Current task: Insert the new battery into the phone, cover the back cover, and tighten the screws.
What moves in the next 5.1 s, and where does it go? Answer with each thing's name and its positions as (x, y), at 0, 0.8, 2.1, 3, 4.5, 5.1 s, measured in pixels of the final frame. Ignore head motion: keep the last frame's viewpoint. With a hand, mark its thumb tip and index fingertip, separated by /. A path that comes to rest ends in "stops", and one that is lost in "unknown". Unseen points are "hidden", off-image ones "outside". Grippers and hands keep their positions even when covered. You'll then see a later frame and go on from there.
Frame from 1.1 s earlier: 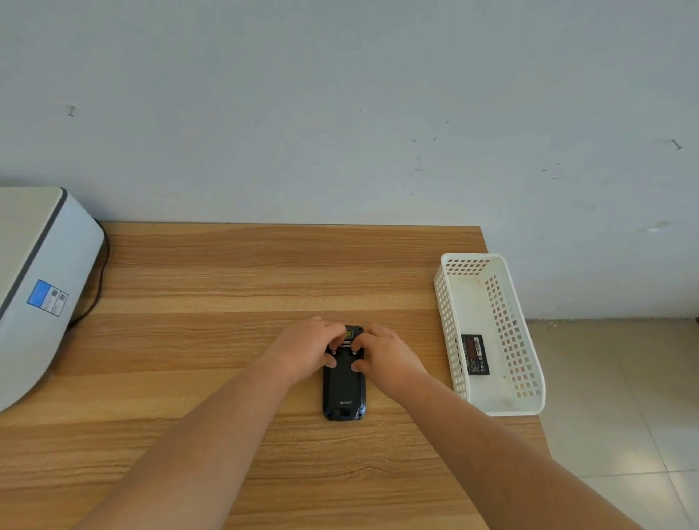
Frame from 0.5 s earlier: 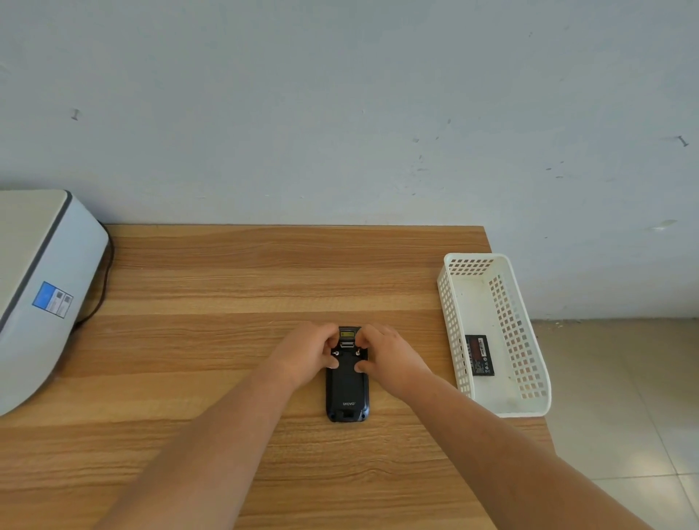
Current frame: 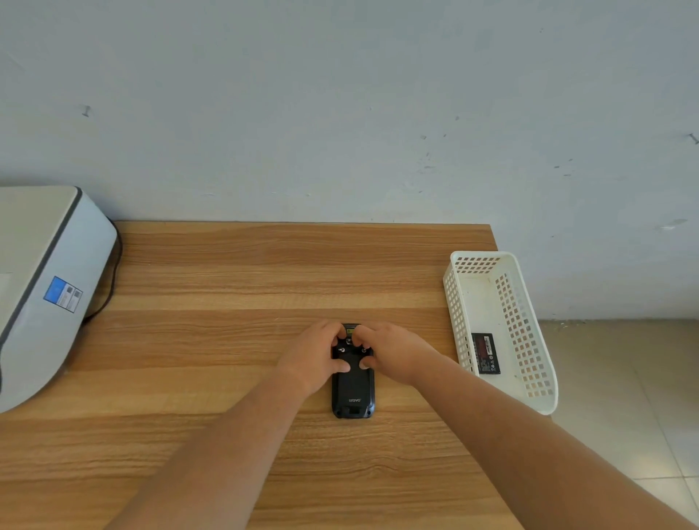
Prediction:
left hand: (352, 364)/(347, 335) (349, 363)/(340, 342) (343, 350)/(333, 344) (343, 370)/(330, 364) (346, 358)/(332, 357) (351, 354)/(333, 355)
right hand: (360, 360)/(357, 341) (361, 362)/(366, 344) (361, 357)/(372, 351) (361, 376)/(372, 363) (358, 364)/(372, 364) (355, 357)/(369, 361)

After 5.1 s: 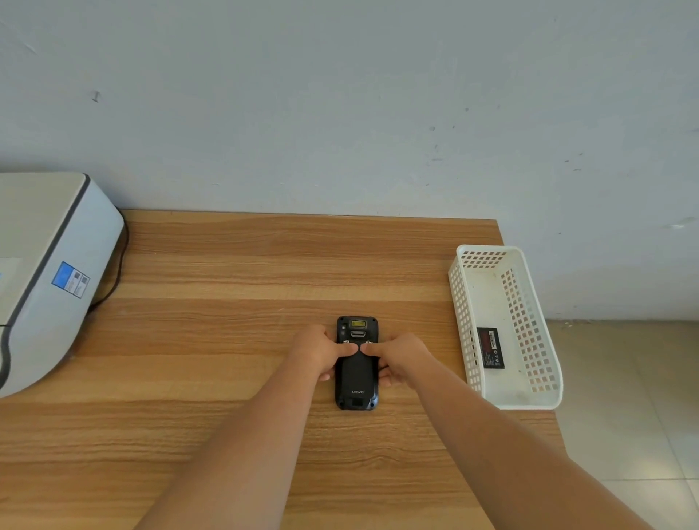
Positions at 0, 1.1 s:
left hand: (355, 345)/(337, 346) (350, 362)/(339, 349)
right hand: (359, 348)/(373, 353) (363, 364)/(374, 358)

